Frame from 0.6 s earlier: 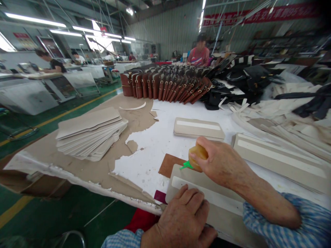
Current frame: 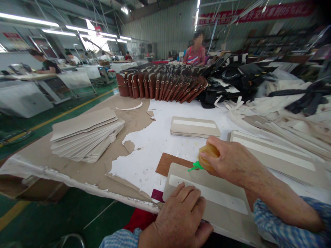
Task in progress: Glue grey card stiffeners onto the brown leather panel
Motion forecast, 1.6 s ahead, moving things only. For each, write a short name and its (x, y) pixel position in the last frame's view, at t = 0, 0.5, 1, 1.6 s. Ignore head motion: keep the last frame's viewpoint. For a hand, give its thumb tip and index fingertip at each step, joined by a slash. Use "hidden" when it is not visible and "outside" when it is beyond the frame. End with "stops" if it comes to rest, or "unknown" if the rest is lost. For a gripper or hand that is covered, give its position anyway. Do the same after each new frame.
yellow glue bottle with green nozzle: (207, 157) (213, 159) (236, 165) (278, 180)
left hand: (212, 227)/(205, 203) (212, 226)/(206, 203) (211, 224)/(206, 203) (208, 221)/(206, 201)
right hand: (204, 151)/(211, 153) (212, 153)/(218, 154) (235, 159)/(240, 161) (271, 170)/(280, 178)

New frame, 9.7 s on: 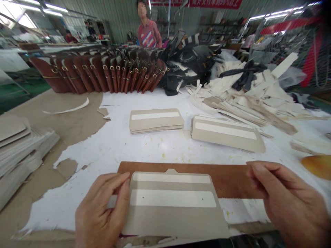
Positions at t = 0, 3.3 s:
grey card stiffener with white band: (173, 203) (227, 132)
narrow cream reinforcing strip: (172, 178) (232, 121)
left hand: (128, 185)/(131, 177) (211, 155)/(193, 128)

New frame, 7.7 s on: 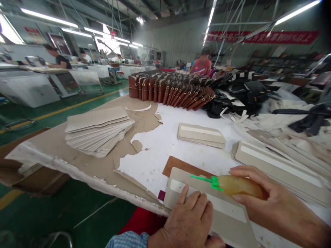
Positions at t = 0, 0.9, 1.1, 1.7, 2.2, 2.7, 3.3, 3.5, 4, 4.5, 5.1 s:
yellow glue bottle with green nozzle: (237, 187) (205, 170) (203, 169) (197, 164) (195, 162) (195, 162) (198, 161) (202, 161) (197, 160) (202, 161) (211, 164)
right hand: (234, 189)/(232, 176) (200, 168)/(206, 164) (199, 165)/(204, 164) (193, 160)/(199, 161) (192, 159)/(198, 160) (191, 158)/(197, 160) (195, 157)/(199, 158) (200, 158)/(204, 160) (194, 156)/(199, 157) (200, 156)/(203, 158) (209, 159)/(213, 161)

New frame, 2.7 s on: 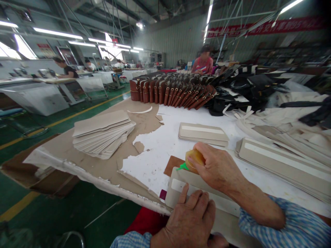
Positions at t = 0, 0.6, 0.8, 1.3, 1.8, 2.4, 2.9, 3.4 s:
yellow glue bottle with green nozzle: (194, 161) (197, 160) (202, 160) (196, 159) (201, 160) (211, 162) (231, 167) (261, 178)
right hand: (190, 157)/(196, 159) (195, 156)/(199, 157) (199, 156)/(204, 158) (194, 155)/(198, 156) (200, 155)/(203, 156) (209, 158)/(213, 159) (229, 162)/(235, 165) (255, 172)/(265, 177)

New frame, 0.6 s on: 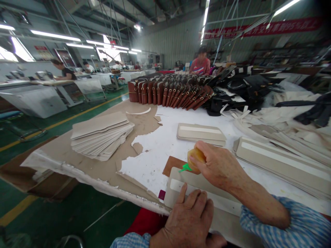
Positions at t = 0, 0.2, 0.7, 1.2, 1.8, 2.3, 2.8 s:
yellow glue bottle with green nozzle: (195, 160) (200, 160) (195, 159) (200, 160) (209, 162) (229, 167) (258, 177)
right hand: (193, 156)/(197, 157) (197, 156)/(202, 158) (192, 155)/(197, 156) (198, 155)/(201, 156) (207, 157)/(211, 159) (227, 162)/(232, 164) (252, 171)/(262, 176)

